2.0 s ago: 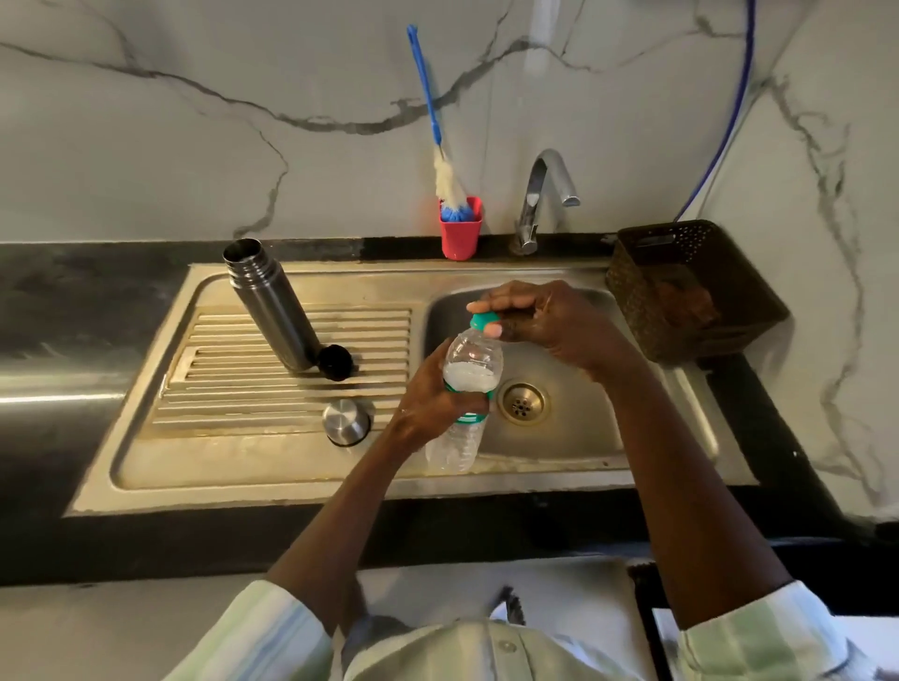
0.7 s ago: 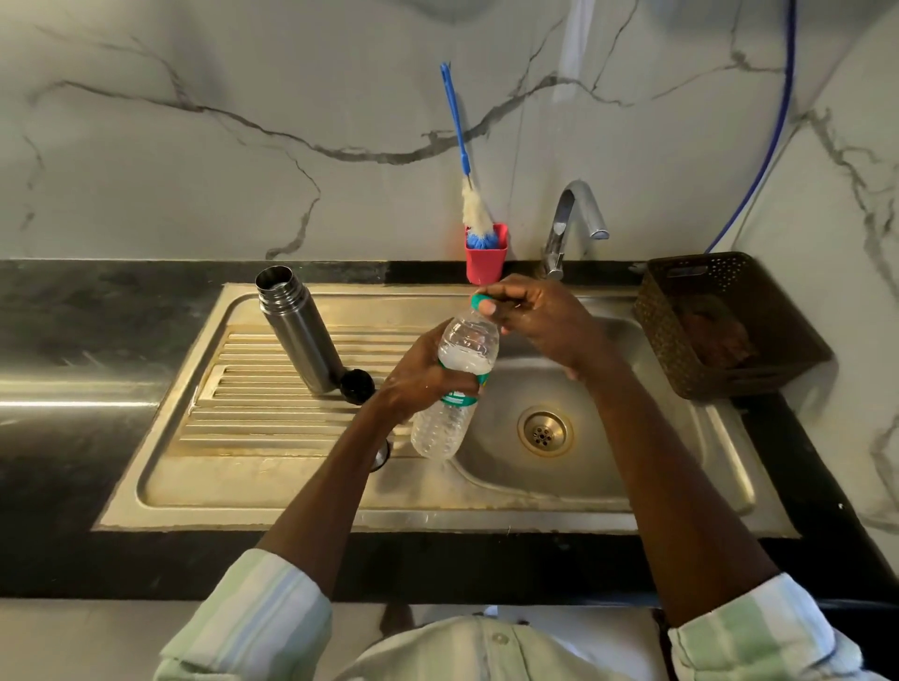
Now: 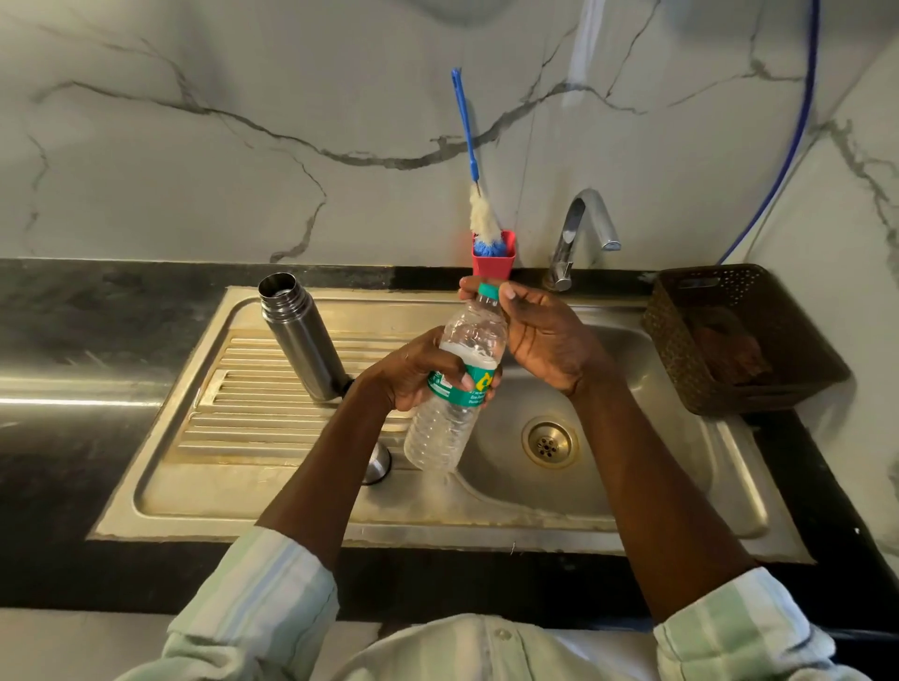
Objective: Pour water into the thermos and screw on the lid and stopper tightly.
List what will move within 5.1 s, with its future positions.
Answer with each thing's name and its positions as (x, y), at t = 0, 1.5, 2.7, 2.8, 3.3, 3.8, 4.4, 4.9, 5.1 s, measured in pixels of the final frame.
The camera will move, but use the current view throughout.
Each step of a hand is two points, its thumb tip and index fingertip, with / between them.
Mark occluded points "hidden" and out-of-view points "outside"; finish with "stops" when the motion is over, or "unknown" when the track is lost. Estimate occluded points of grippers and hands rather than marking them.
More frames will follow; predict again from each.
clear plastic water bottle with green label: (458, 382) (433, 236) stops
green bottle cap: (489, 292) (432, 190) stops
black thermos stopper: hidden hidden (345, 400) (337, 400) (312, 337) (190, 267) (199, 287) (191, 282) (200, 280)
left hand: (478, 387)/(499, 364) (442, 253)/(416, 234) (316, 396)/(278, 381) (315, 394)/(266, 369) (293, 378)/(259, 320) (311, 342)/(299, 289) (314, 342)/(307, 298) (317, 342)/(306, 301) (319, 343)/(304, 311)
right hand: (496, 290)/(470, 282) (463, 271)/(461, 261) (367, 402)/(374, 385) (351, 402)/(369, 373) (336, 339)/(376, 320) (253, 283)/(277, 235) (270, 306)/(273, 258) (262, 297)/(268, 260) (252, 297)/(279, 264)

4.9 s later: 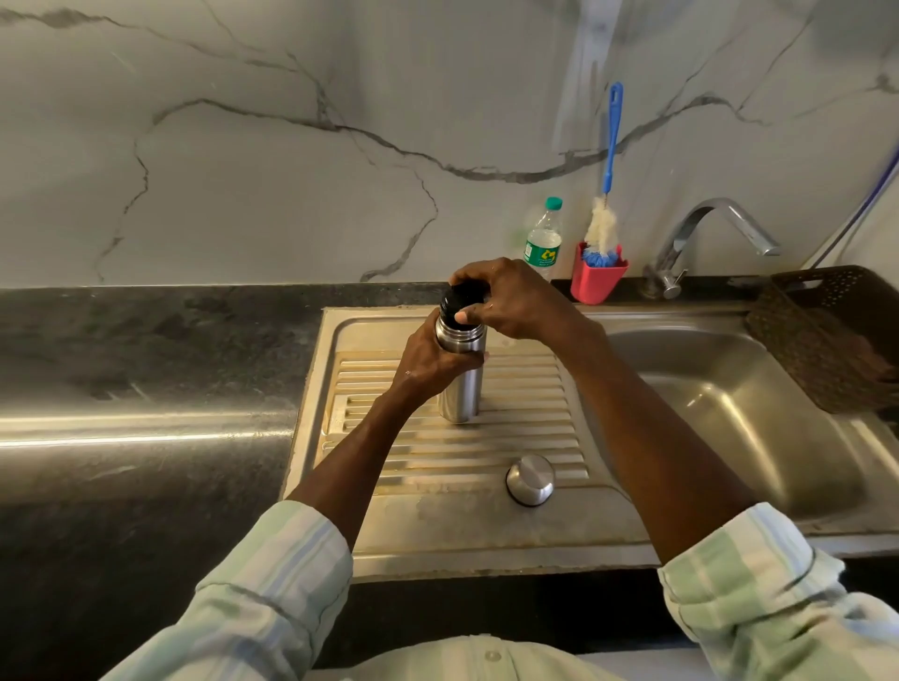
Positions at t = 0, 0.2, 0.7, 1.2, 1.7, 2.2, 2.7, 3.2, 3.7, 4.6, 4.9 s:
right hand: (457, 316)/(452, 278) (439, 316)/(457, 281) (474, 324)/(433, 295) (433, 316)/(465, 296) (456, 342)/(429, 288) (465, 323)/(442, 288) (463, 326)/(462, 287) (454, 325)/(464, 291) (456, 328)/(459, 286) (458, 329)/(451, 281) (454, 327)/(444, 290)

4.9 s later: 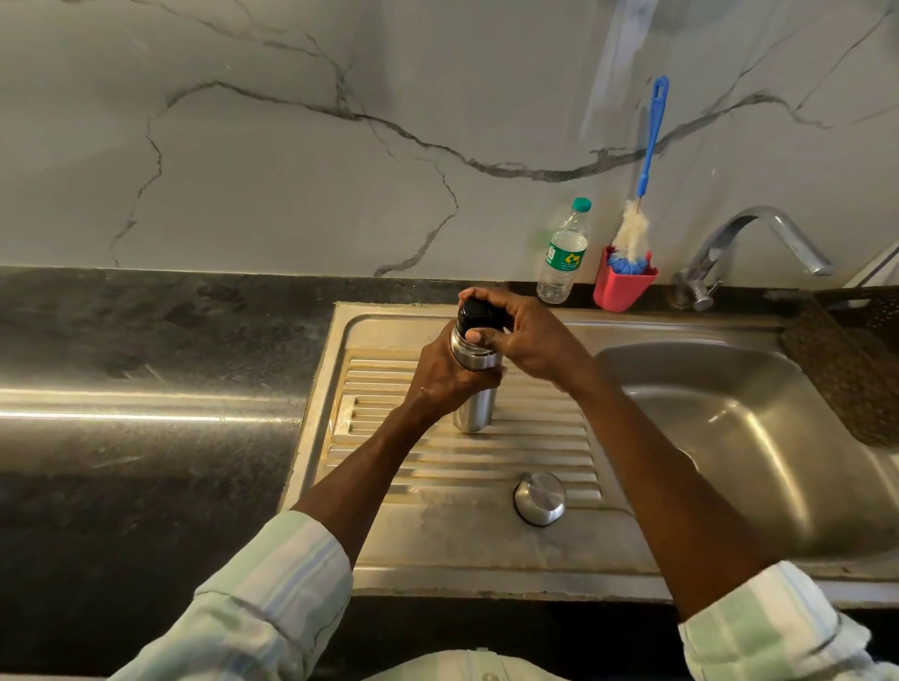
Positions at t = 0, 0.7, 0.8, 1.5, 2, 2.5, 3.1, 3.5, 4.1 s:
steel thermos lid: (539, 498) (539, 498) (539, 498) (539, 498) (538, 505) (504, 305) (477, 326) (475, 327) (478, 336)
left hand: (500, 374)/(481, 329) (498, 375)/(478, 328) (500, 376)/(477, 330) (506, 381)/(475, 333) (512, 387)/(463, 339) (511, 383)/(473, 330) (504, 380)/(469, 326) stops
right hand: (469, 338)/(460, 297) (467, 343)/(462, 300) (466, 343)/(469, 300) (499, 349)/(516, 334) (525, 528)/(518, 456) (501, 326)/(507, 258) (469, 334)/(468, 289) (467, 338)/(462, 297) (445, 301)/(507, 315)

